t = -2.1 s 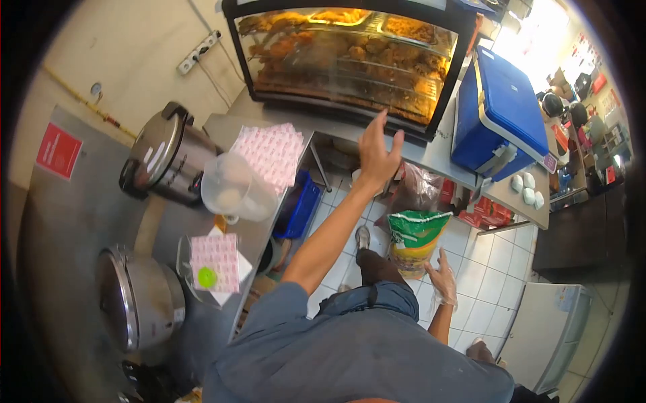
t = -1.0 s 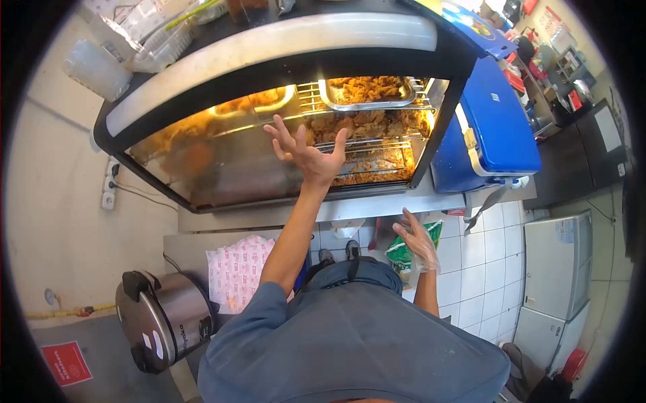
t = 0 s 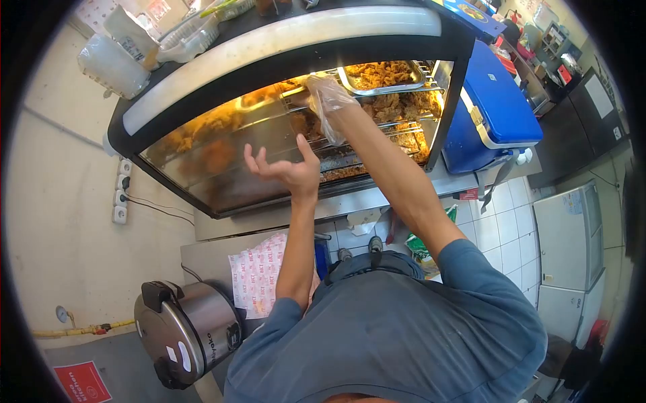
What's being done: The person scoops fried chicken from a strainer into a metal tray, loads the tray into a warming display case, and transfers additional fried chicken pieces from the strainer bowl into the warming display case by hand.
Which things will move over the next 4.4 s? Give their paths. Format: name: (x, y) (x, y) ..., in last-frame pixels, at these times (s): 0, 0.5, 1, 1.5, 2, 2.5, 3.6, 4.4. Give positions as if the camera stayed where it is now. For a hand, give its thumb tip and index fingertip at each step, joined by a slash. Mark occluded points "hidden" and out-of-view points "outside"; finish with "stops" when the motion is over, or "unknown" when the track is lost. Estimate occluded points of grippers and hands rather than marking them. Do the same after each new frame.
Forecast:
metal tray of assorted fried chicken: (275, 92) (313, 81) (382, 105) (476, 211) (514, 373) (507, 401) outside (536, 398)
left hand: (301, 136)/(260, 146) (317, 163)/(280, 170) (323, 175)/(306, 171) (443, 229)/(446, 226) (504, 352)/(502, 353) (515, 341)/(517, 338) outside (542, 387)/(543, 386)
right hand: (304, 80)/(303, 86) (346, 69)/(354, 70) (432, 132)/(429, 126) (490, 271)/(491, 261) (486, 400)/(486, 395) outside outside outside

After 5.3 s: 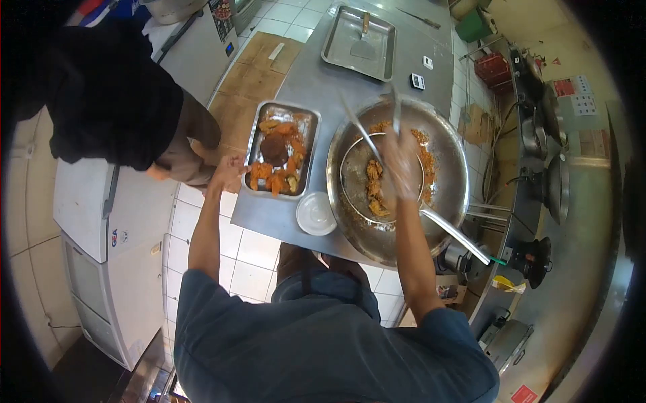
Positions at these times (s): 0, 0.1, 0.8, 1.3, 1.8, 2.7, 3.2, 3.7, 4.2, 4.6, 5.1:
metal tray of assorted fried chicken: (281, 150) (279, 159) (275, 173) (275, 173) (275, 173) (275, 173) (274, 175) (277, 173) (279, 174) (279, 174) (287, 172)
metal tongs: (376, 126) (339, 93) (310, 91) stops
long-handled wire strainer: (382, 177) (382, 177) (382, 177) (364, 179) (365, 180) (351, 159) (313, 157) (312, 155) (310, 157) (322, 159) (320, 155)
batch of golden fried chicken: (378, 184) (378, 184) (378, 184) (373, 188) (371, 195) (347, 169) (314, 164) (293, 165) (292, 164) (294, 164) (298, 157)
left hand: (248, 171)/(243, 165) (242, 178)/(238, 172) (242, 177)/(239, 185) (232, 213)/(220, 214) (233, 200)/(231, 198) (244, 202)/(241, 200) (243, 207)/(239, 207) (245, 205)/(242, 204) (245, 203)/(242, 203) (246, 204)/(244, 203) (255, 202)/(253, 201)
right hand: (389, 131)/(387, 135) (352, 101)/(353, 106) (341, 120)/(354, 112) (438, 253)/(445, 239) (409, 285)/(407, 276) (315, 299)/(325, 290) (300, 280)/(308, 271) (309, 279)/(316, 273) (304, 285)/(308, 279) (301, 282)/(304, 277) (301, 279)/(304, 275)

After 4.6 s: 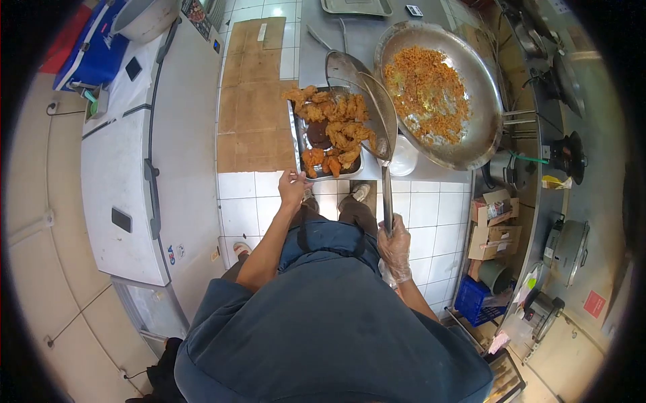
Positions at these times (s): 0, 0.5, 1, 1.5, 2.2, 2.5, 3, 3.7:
metal tray of assorted fried chicken: (326, 133) (333, 129) (339, 125) (337, 125) (336, 125) (333, 124) (334, 126) (331, 135)
long-handled wire strainer: (363, 106) (361, 102) (366, 105) (359, 105) (406, 80) (455, 100) stops
batch of golden fried chicken: (339, 118) (341, 111) (341, 111) (341, 111) (337, 119) (336, 118) (338, 119) (335, 131)
left hand: (304, 172)/(301, 172) (312, 167)/(309, 167) (316, 163)/(313, 163) (316, 162)/(313, 163) (312, 160)/(309, 162) (310, 160)/(307, 161) (305, 162)/(301, 160) (298, 170)/(295, 166)
right hand: (385, 226)/(386, 221) (384, 224)/(386, 218) (386, 230)/(388, 225) (384, 232)/(386, 228) (400, 218)/(403, 215) (439, 182)/(434, 182) (416, 202)/(396, 199) (357, 176)/(353, 175)

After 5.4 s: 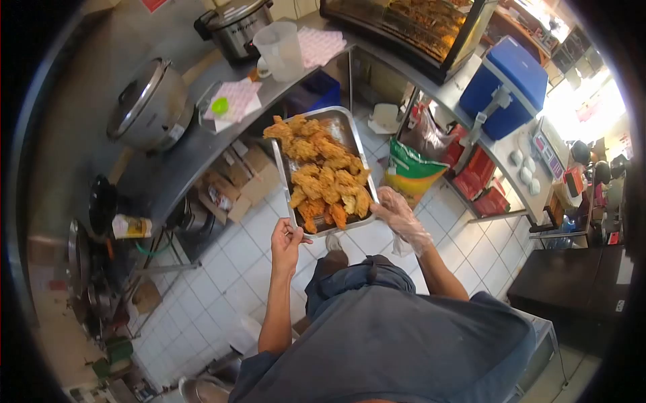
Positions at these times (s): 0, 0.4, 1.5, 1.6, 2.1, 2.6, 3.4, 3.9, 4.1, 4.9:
metal tray of assorted fried chicken: (323, 171) (335, 86) outside outside stops
batch of golden fried chicken: (321, 161) (335, 78) outside outside outside outside outside outside outside hidden
left hand: (306, 246)/(302, 243) (299, 116)/(297, 114) outside outside outside outside outside outside outside outside
right hand: (372, 225)/(372, 217) (364, 118)/(367, 115) outside outside outside outside outside outside outside (410, 26)/(427, 36)

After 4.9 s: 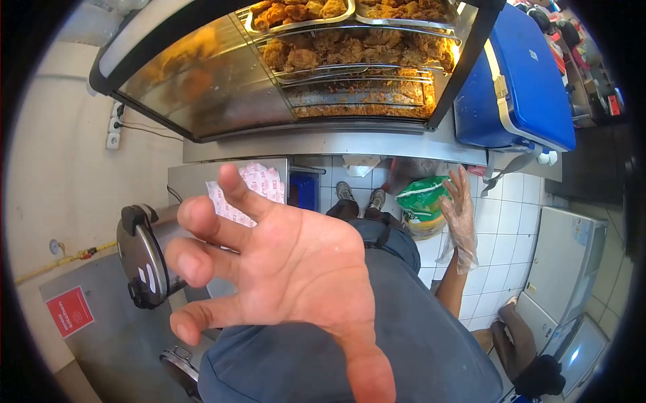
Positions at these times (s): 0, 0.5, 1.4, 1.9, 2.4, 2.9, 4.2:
left hand: outside/(152, 342) (202, 227)/(157, 224) (308, 211)/(303, 192) (457, 298)/(472, 291) (437, 399)/(442, 400) outside outside
right hand: (441, 200)/(461, 167) (277, 136)/(301, 106) (339, 185)/(356, 148) (419, 356)/(425, 352) (390, 398)/(388, 393) outside/(402, 401) outside

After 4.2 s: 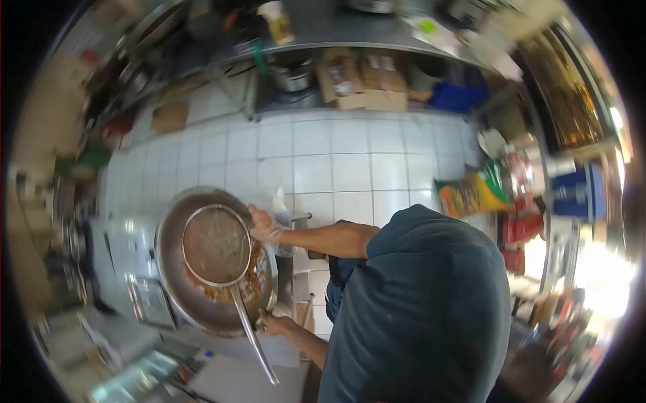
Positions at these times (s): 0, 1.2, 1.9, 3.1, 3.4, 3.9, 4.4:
long-handled wire strainer: (217, 245) (250, 360) (212, 381) outside outside outside outside
large steel bowl with crumbs: (217, 262) (233, 359) (196, 370) (164, 393) outside outside outside
left hand: (257, 308)/(259, 315) (220, 365)/(211, 358) (180, 347)/(173, 338) (162, 368)/(157, 358) (152, 378)/(151, 365) (137, 386)/(139, 371) (130, 388)/(134, 377)
right hand: (251, 223)/(249, 207) (301, 393)/(313, 391) (245, 396)/(258, 402) outside outside unknown

